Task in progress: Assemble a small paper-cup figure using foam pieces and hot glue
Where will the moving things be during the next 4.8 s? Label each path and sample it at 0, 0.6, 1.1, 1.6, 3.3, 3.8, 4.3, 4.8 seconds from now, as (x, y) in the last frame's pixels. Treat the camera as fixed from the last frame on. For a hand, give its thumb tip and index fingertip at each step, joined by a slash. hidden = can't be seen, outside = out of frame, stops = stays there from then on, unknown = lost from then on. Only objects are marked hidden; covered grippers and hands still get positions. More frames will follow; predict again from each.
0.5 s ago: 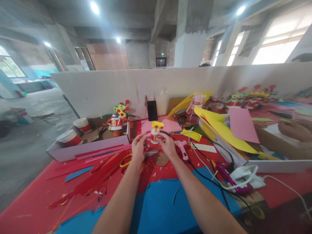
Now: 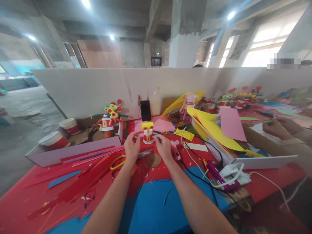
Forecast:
left hand: (140, 135)/(140, 132) (145, 125)/(143, 132) (144, 126)/(145, 131) (145, 127)/(145, 132) (139, 136)/(140, 137) (144, 139)/(144, 146) (149, 145)/(145, 151) (149, 147)/(145, 151)
right hand: (155, 136)/(152, 138) (153, 137)/(151, 140) (153, 138)/(150, 141) (153, 138)/(150, 141) (165, 131)/(162, 133) (150, 139)/(147, 139) (147, 145)/(150, 146) (146, 148)/(150, 149)

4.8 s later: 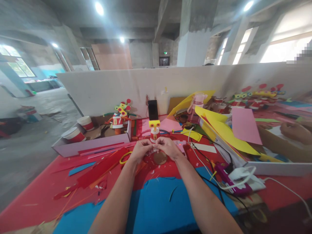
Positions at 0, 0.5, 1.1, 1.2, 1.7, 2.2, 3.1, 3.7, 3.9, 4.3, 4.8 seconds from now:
paper-cup figure with yellow foam head: (155, 131) (155, 131) (155, 131) (155, 131) (155, 131) (154, 129) (137, 123) (149, 122) (151, 122) (154, 122) (154, 123)
pink hot glue gun: (181, 146) (181, 146) (178, 146) (178, 146) (173, 142) (177, 136) (176, 136) (174, 138) (175, 138) (175, 136) (176, 135)
left hand: (156, 145)/(152, 148) (154, 140)/(151, 146) (151, 142)/(152, 141) (148, 143)/(151, 141) (145, 144)/(148, 142) (157, 138)/(154, 137) (140, 121)/(140, 121) (144, 118)/(149, 119) (147, 118)/(152, 119) (150, 118)/(154, 120) (151, 118)/(155, 119)
right hand: (153, 145)/(156, 146) (159, 137)/(160, 142) (179, 152)/(183, 154) (179, 153)/(181, 154) (176, 148)/(178, 147) (176, 145)/(176, 144) (172, 140)/(172, 149) (172, 143)/(169, 141) (172, 143)/(169, 141) (172, 143)/(170, 140) (173, 142)/(171, 138)

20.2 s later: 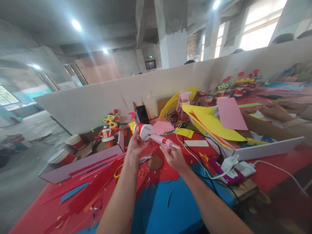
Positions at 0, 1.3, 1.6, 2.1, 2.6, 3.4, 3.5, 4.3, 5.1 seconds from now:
paper-cup figure with yellow foam head: (142, 131) (142, 130) (142, 131) (142, 130) (142, 130) (141, 130) (142, 131) (135, 147) (136, 148)
pink hot glue gun: (163, 142) (162, 142) (163, 142) (163, 142) (163, 141) (164, 140) (164, 140) (167, 142) (168, 147)
left hand: (140, 128)/(143, 127) (139, 128)/(142, 127) (139, 128)/(142, 128) (138, 128)/(143, 127) (139, 128)/(143, 127) (138, 127)/(142, 127) (138, 127)/(142, 127) (136, 148)/(135, 148) (137, 148)/(138, 148)

